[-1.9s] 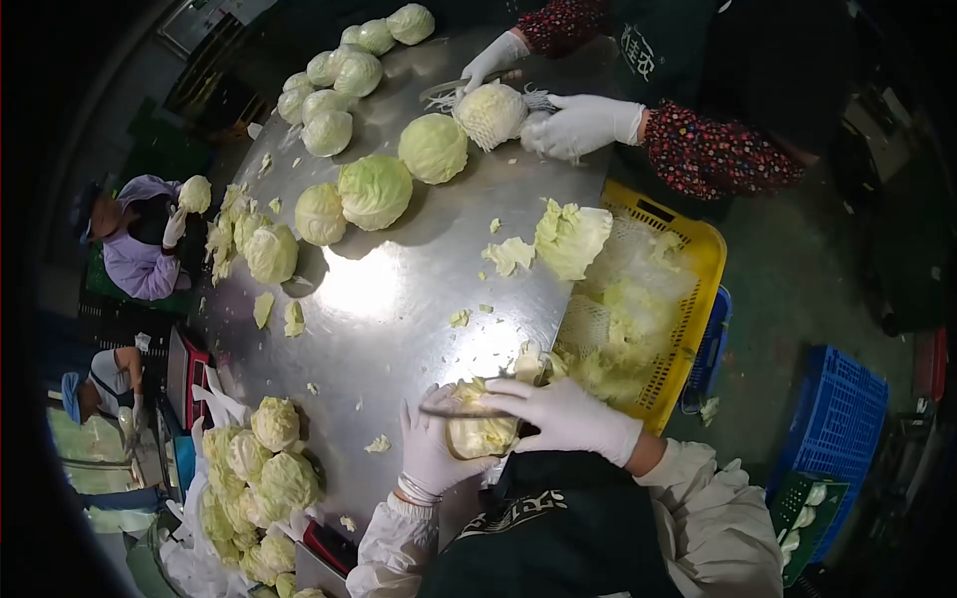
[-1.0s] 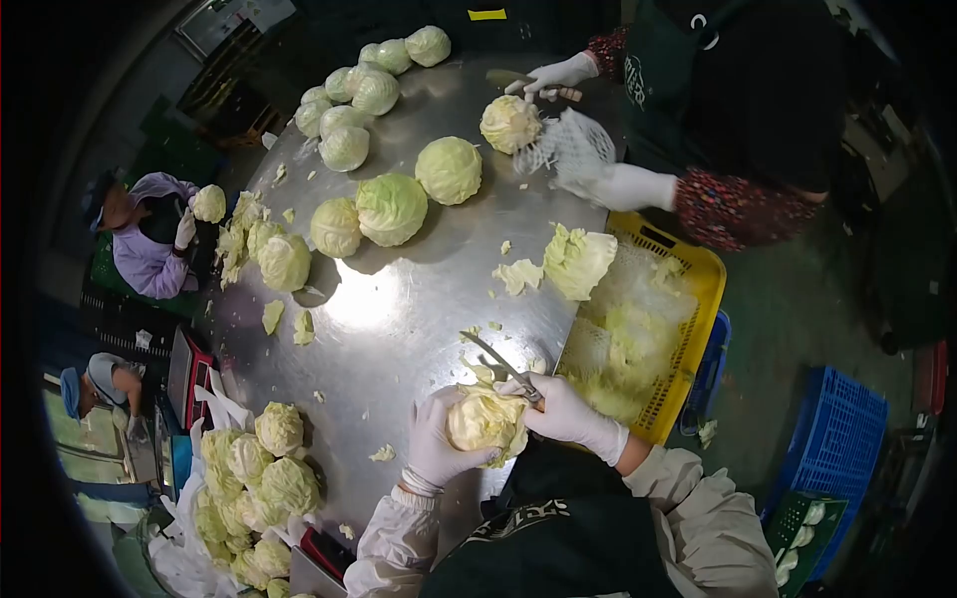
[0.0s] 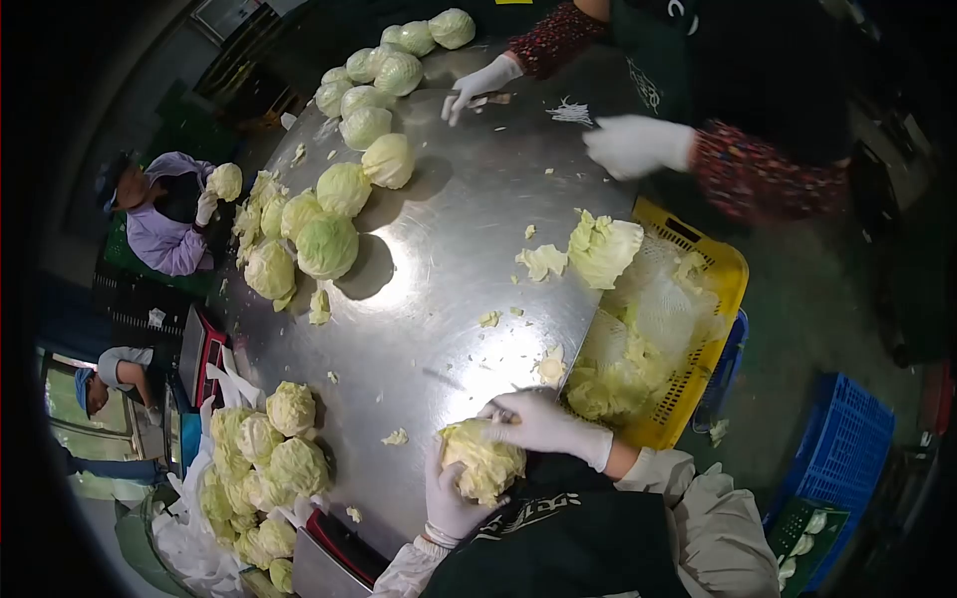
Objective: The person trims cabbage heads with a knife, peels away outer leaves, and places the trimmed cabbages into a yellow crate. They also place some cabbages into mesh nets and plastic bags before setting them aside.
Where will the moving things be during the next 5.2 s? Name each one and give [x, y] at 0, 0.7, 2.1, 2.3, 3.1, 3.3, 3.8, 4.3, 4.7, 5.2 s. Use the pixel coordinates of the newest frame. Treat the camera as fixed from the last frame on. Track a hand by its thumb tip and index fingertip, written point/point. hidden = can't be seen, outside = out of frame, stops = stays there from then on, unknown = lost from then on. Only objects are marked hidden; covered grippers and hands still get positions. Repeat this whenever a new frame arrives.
curved trimming knife: [486, 411] [494, 400] [576, 314] [567, 327] [514, 399] [535, 402] [646, 340] [593, 399] [573, 404] [530, 391]
small pale cabbage: [481, 459] [489, 432] [511, 427] [513, 425] [514, 427] [519, 425] [468, 446] [217, 487] [242, 523] [236, 494]
left hand: [506, 495]/[460, 459] [444, 433]/[495, 421] [483, 426]/[505, 422] [486, 427]/[507, 420] [464, 416]/[517, 414] [466, 415]/[520, 414] [463, 453]/[500, 438] [227, 507]/[230, 472] [229, 532]/[236, 520] [247, 323]/[258, 329]
right hand: [493, 428]/[495, 409] [508, 462]/[515, 405] [572, 359]/[580, 344] [545, 413]/[548, 351] [546, 444]/[525, 385] [560, 433]/[529, 392] [644, 370]/[655, 326] [593, 412]/[589, 376] [576, 416]/[576, 383] [550, 439]/[556, 391]

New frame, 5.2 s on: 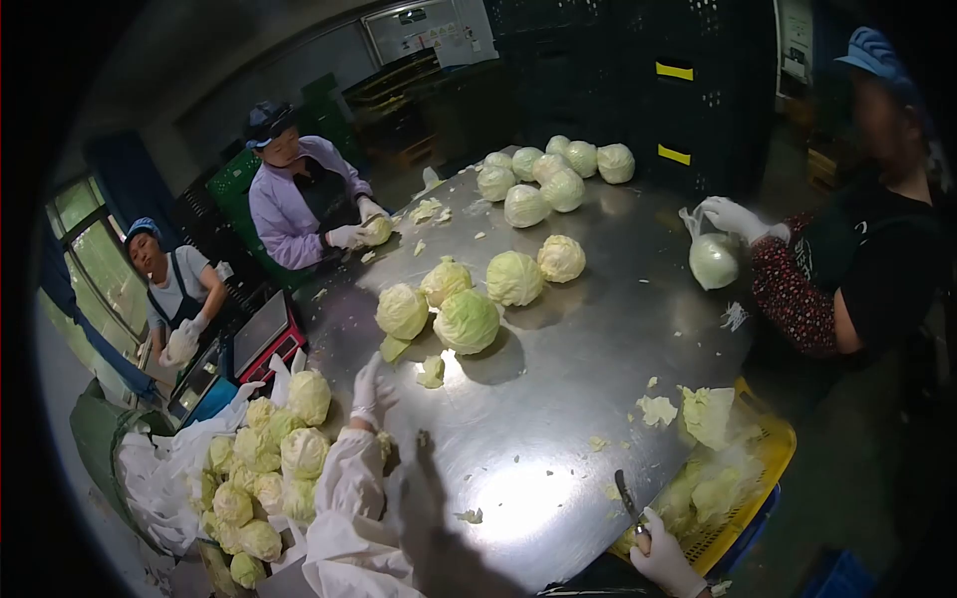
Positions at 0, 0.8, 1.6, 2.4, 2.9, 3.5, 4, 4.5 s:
curved trimming knife: [631, 508] [655, 530] [633, 534] [623, 498] [649, 497] [646, 513] [645, 516] [679, 482]
large green cabbage: [467, 321] [509, 372] [610, 524] [617, 523] [617, 530] [628, 530] [627, 529] [618, 536]
light green cabbage leaf: hidden hidden hidden hidden hidden hidden [651, 511] [652, 488]
left hand: [376, 355]/[373, 362] [503, 375]/[486, 364] [607, 565]/[592, 494] [604, 559]/[601, 490] [610, 570]/[591, 508] [635, 551]/[606, 508] [634, 546]/[604, 508] [612, 552]/[595, 510]
right hand: [635, 549]/[651, 513] [652, 544]/[665, 519] [654, 566]/[660, 550] [644, 538]/[646, 531] [667, 523]/[660, 504] [657, 540]/[671, 508] [657, 542]/[670, 513] [688, 497]/[689, 491]

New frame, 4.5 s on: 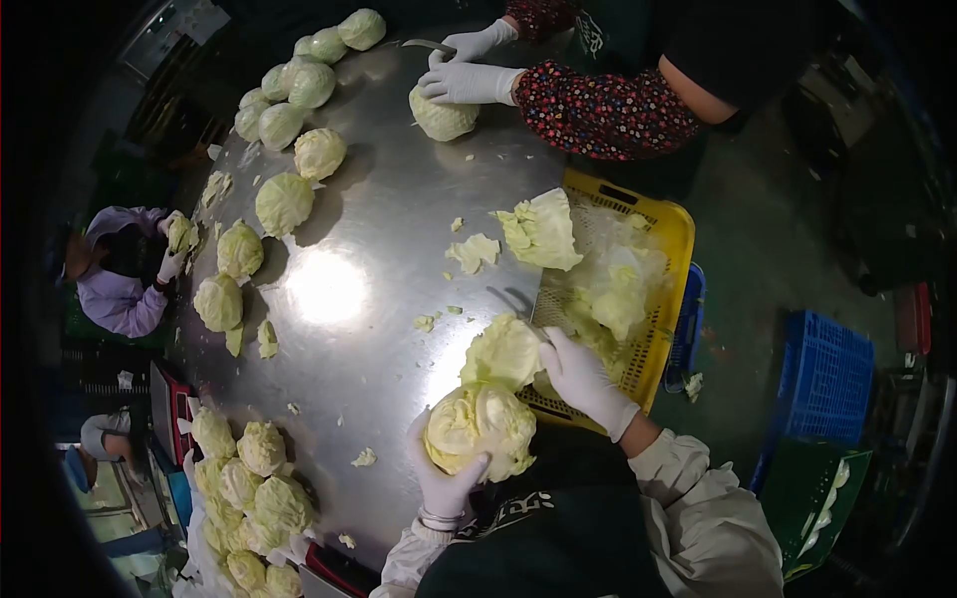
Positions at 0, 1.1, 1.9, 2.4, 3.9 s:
curved trimming knife: [534, 332] [483, 422] [497, 397] [505, 381] [459, 409]
large green cabbage: [481, 431] [464, 441] [470, 423] [466, 444] [481, 433]
broad green cabbage leaf: hidden hidden [449, 380] [480, 321] [480, 321]
left hand: [477, 458]/[435, 414] [467, 452]/[421, 411] [492, 456]/[425, 407] [481, 474]/[426, 424] [500, 462]/[456, 398]
right hand: [553, 347]/[555, 336] [507, 447]/[503, 382] [483, 376]/[473, 351] [487, 453]/[482, 389] [498, 426]/[493, 396]

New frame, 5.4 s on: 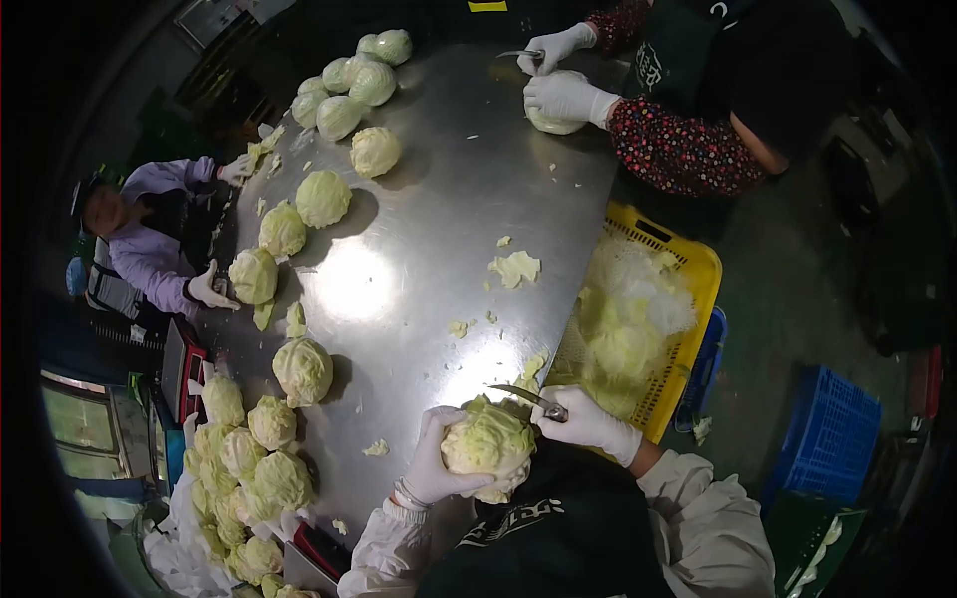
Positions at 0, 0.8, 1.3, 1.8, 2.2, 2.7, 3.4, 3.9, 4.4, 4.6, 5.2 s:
curved trimming knife: [531, 398] [582, 388] [660, 324] [473, 433] [564, 370] [474, 450] [558, 377] [526, 429] [474, 422] [490, 405] [510, 419]
large green cabbage: [489, 447] [491, 466] [467, 466] [435, 457] [399, 452] [468, 448] [486, 429] [452, 450] [473, 470] [472, 470] [482, 436]
large crinkled cabbage leaf: [505, 423] [537, 432] [590, 379] [602, 379] hidden hidden hidden hidden hidden hidden hidden
left hand: [496, 478]/[470, 411] [490, 498]/[483, 437] [454, 505]/[436, 447] [453, 493]/[395, 423] [370, 466]/[385, 430] [439, 451]/[452, 426] [495, 456]/[465, 405] [398, 444]/[434, 420] [437, 461]/[459, 436] [439, 462]/[458, 436] [488, 456]/[452, 419]
right hand: [533, 429]/[527, 419] [561, 428]/[545, 407] [619, 359]/[619, 345] [461, 462]/[458, 407] [555, 395]/[559, 373] [504, 470]/[499, 424] [550, 424]/[550, 397] [532, 478]/[523, 452] [493, 465]/[490, 421] [500, 445]/[495, 422] [529, 456]/[526, 410]

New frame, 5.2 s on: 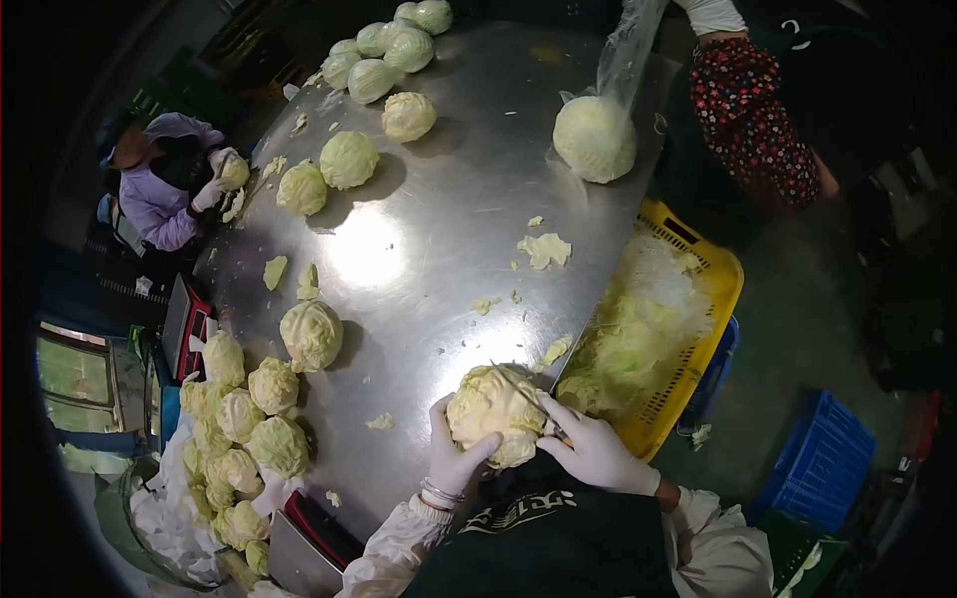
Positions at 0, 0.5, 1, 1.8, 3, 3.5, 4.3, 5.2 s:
curved trimming knife: [528, 399] [520, 404] [570, 385] [551, 339] [513, 369] [548, 334] [517, 393] [525, 400]
large green cabbage: [496, 414] [513, 408] [515, 407] [535, 412] [494, 414] [498, 423] [503, 434] [480, 426]
left hand: [501, 436]/[465, 394] [526, 429]/[481, 392] [521, 426]/[480, 393] [535, 440]/[489, 396] [481, 434]/[445, 401] [511, 443]/[491, 404] [506, 472]/[509, 436] [475, 446]/[461, 410]
right hand: [544, 439]/[545, 391] [555, 436]/[554, 385] [583, 403]/[584, 352] [581, 368]/[584, 345] [524, 407]/[526, 380] [545, 371]/[554, 371] [516, 413]/[528, 395] [534, 416]/[539, 404]

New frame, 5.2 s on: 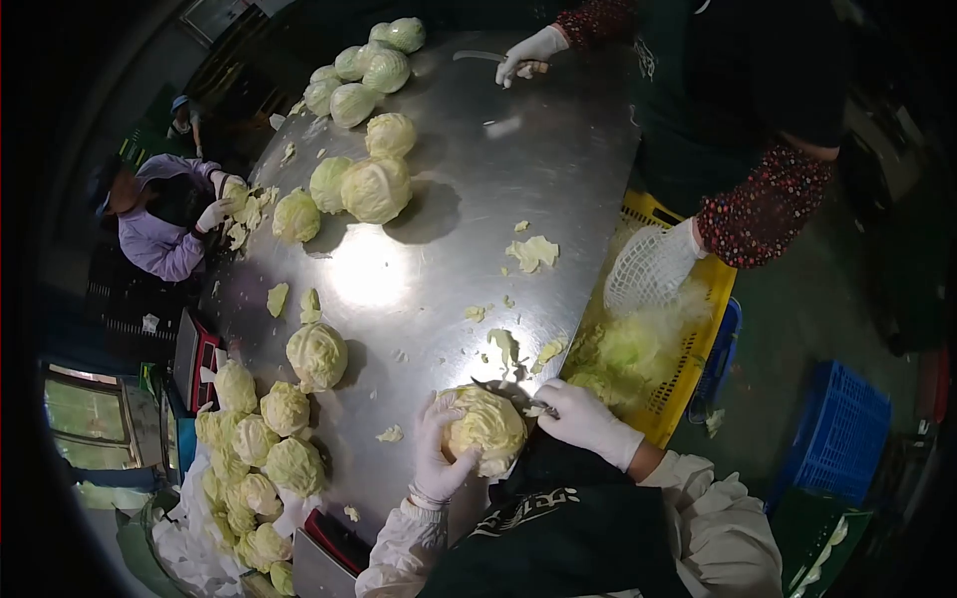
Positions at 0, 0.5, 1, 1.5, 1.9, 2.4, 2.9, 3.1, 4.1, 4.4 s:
curved trimming knife: [523, 401] [507, 418] [535, 381] [468, 448] [522, 374] [467, 388] [562, 336] [551, 341] [495, 365] [508, 374]
large green cabbage: [481, 429] [485, 432] [481, 435] [465, 438] [467, 438] [483, 446] [447, 461] [469, 458] [247, 499] [258, 528]
left hand: [478, 448]/[462, 415] [494, 444]/[463, 420] [489, 439]/[459, 420] [464, 450]/[439, 418] [467, 454]/[439, 417] [497, 481]/[469, 437] [435, 489]/[415, 461] [478, 487]/[448, 465] [234, 528]/[238, 496] [237, 536]/[246, 519]
right hand: [533, 416]/[537, 404] [532, 428]/[530, 415] [535, 402]/[538, 390] [505, 448]/[497, 427] [516, 404]/[522, 392] [486, 423]/[499, 403] [569, 387]/[574, 357] [489, 451]/[480, 397] [509, 401]/[499, 379] [518, 406]/[511, 384]

